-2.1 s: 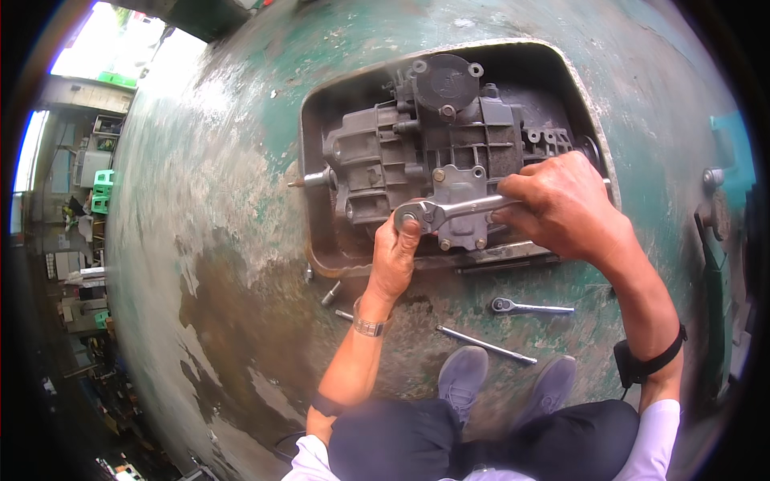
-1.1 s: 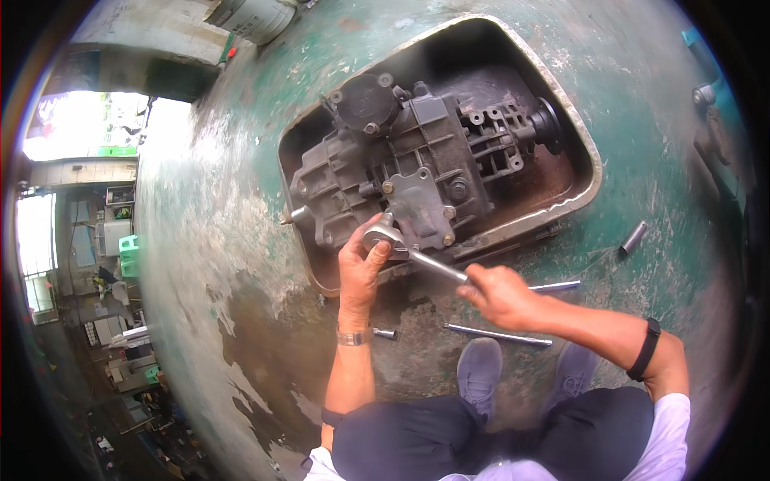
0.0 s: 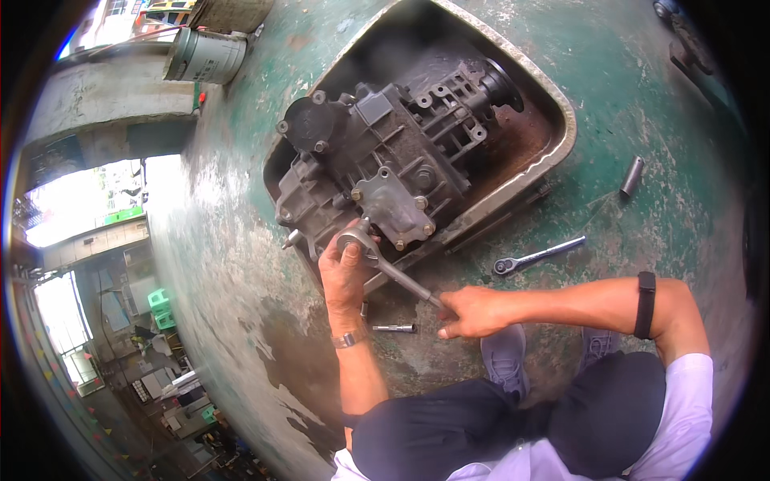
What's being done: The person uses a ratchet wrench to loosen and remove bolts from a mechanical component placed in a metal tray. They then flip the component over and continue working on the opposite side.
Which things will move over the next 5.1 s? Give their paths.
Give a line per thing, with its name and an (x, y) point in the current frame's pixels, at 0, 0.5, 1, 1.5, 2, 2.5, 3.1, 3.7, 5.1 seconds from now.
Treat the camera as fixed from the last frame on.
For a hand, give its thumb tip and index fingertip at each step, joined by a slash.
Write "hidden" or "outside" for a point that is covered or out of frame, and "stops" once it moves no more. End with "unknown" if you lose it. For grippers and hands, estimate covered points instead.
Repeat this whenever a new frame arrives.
large chrome ratchet wrench: (411, 285) (438, 215) (444, 218) (407, 289) (441, 195) (440, 190) (410, 267) (494, 299) (521, 296)
left hand: (355, 246)/(357, 221) (349, 249)/(353, 225) (347, 250)/(351, 224) (346, 249)/(350, 222) (344, 250)/(349, 225) (337, 249)/(351, 225) (345, 245)/(354, 223) (354, 218)/(359, 232) (356, 220)/(349, 235)
right hand: (448, 330)/(452, 311) (472, 217)/(485, 210) (475, 222)/(484, 210) (450, 330)/(455, 317) (485, 195)/(489, 193) (469, 205)/(476, 193) (411, 289)/(419, 272) (499, 313)/(509, 299) (524, 308)/(534, 298)

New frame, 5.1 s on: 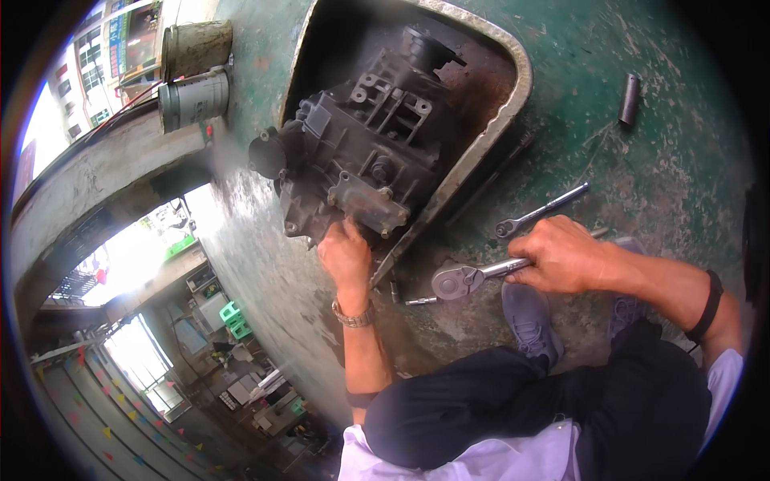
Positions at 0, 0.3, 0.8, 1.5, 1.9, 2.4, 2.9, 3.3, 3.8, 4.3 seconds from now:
large chrome ratchet wrench: (511, 266) (449, 241) (393, 229) (347, 215) (370, 193) (417, 247) (401, 273) (415, 223) stops
left hand: (348, 217)/(349, 230) (316, 234)/(344, 226) (313, 260)/(347, 222) (323, 252)/(348, 218) (323, 256)/(348, 219) (321, 254)/(346, 221) (320, 249)/(345, 219) (322, 250)/(346, 226) (346, 238)/(360, 238) (354, 238)/(356, 235)
right hand: (514, 279)/(527, 266) (456, 257)/(474, 239) (400, 240)/(410, 223) (362, 208)/(362, 200) (381, 197)/(389, 176) (437, 258)/(453, 251) (436, 312)/(443, 292) (442, 230)/(452, 217) stops

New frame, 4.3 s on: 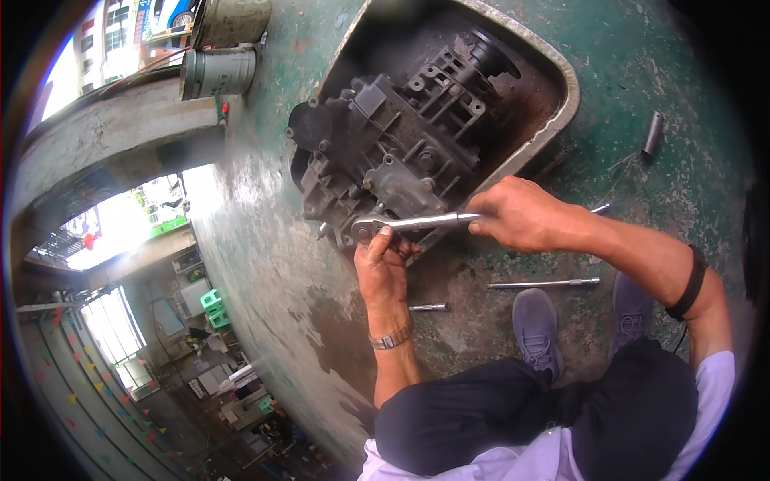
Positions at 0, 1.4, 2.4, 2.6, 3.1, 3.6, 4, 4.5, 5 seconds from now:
large chrome ratchet wrench: (450, 220) (447, 244) (428, 265) (447, 245) (446, 249) (394, 159) (419, 275) (454, 209) (393, 155)
left hand: (385, 226)/(386, 224) (354, 238)/(369, 218) (356, 232)/(365, 215) (352, 231)/(364, 215) (355, 232)/(366, 217) (355, 235)/(365, 224) (350, 233)/(364, 220) (356, 232)/(364, 215) (356, 235)/(368, 217)
right hand: (480, 229)/(487, 223) (470, 263)/(479, 255) (461, 292)/(472, 284) (479, 267)/(485, 255) (477, 262)/(492, 257) (433, 139)/(443, 123) (464, 311)/(474, 301) (490, 213)/(496, 210) (445, 143)/(450, 136)

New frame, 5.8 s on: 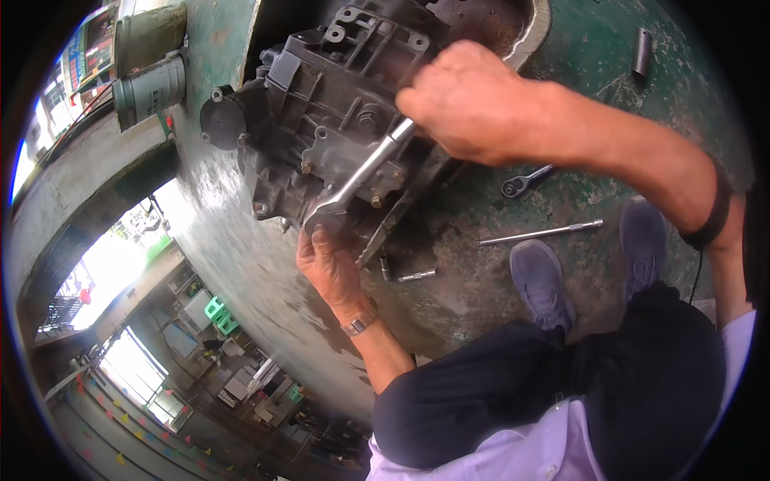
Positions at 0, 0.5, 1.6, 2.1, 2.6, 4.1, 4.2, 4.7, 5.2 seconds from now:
large chrome ratchet wrench: (391, 142) (350, 138) (400, 251) (423, 199) (342, 126) (418, 183) (406, 242) (402, 156) (323, 127)
left hand: (316, 232)/(318, 205) (305, 232)/(318, 207) (301, 221)/(314, 200) (305, 215)/(314, 197) (306, 230)/(315, 203) (302, 223)/(313, 200) stops
right hand: (426, 129)/(432, 119) (402, 122)/(407, 107) (447, 272)/(458, 258) (444, 211)/(461, 198) (400, 123)/(398, 106) (439, 192)/(452, 179) (442, 244)/(455, 235) (425, 172)/(433, 159) (381, 117)/(386, 95)

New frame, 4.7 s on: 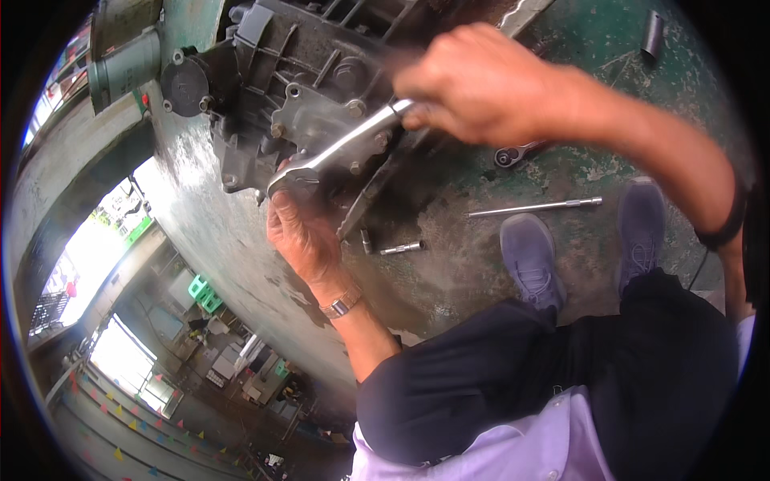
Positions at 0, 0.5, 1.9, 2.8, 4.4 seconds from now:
large chrome ratchet wrench: (385, 117) (295, 83) (366, 91) (390, 206) (399, 144)
right hand: (411, 134)/(421, 119) (361, 67)/(368, 44) (400, 98)/(408, 81) (423, 218)/(439, 207) (421, 166)/(433, 144)

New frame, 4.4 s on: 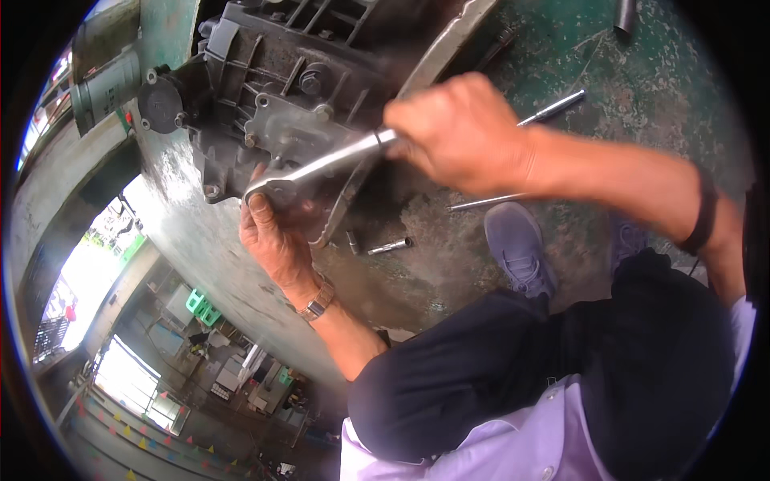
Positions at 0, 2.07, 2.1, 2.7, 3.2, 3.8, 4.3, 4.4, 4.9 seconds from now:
large chrome ratchet wrench: (371, 143) (367, 205) (371, 195) (365, 207) (370, 203) (379, 176) (323, 91) (372, 146) (289, 87)
right hand: (393, 162)/(403, 140) (406, 221)/(419, 206) (410, 207)/(422, 194) (409, 221)/(422, 209) (404, 201)/(421, 190) (400, 182)/(408, 167) (356, 93)/(354, 78) (393, 162)/(407, 149) (343, 86)/(347, 69)

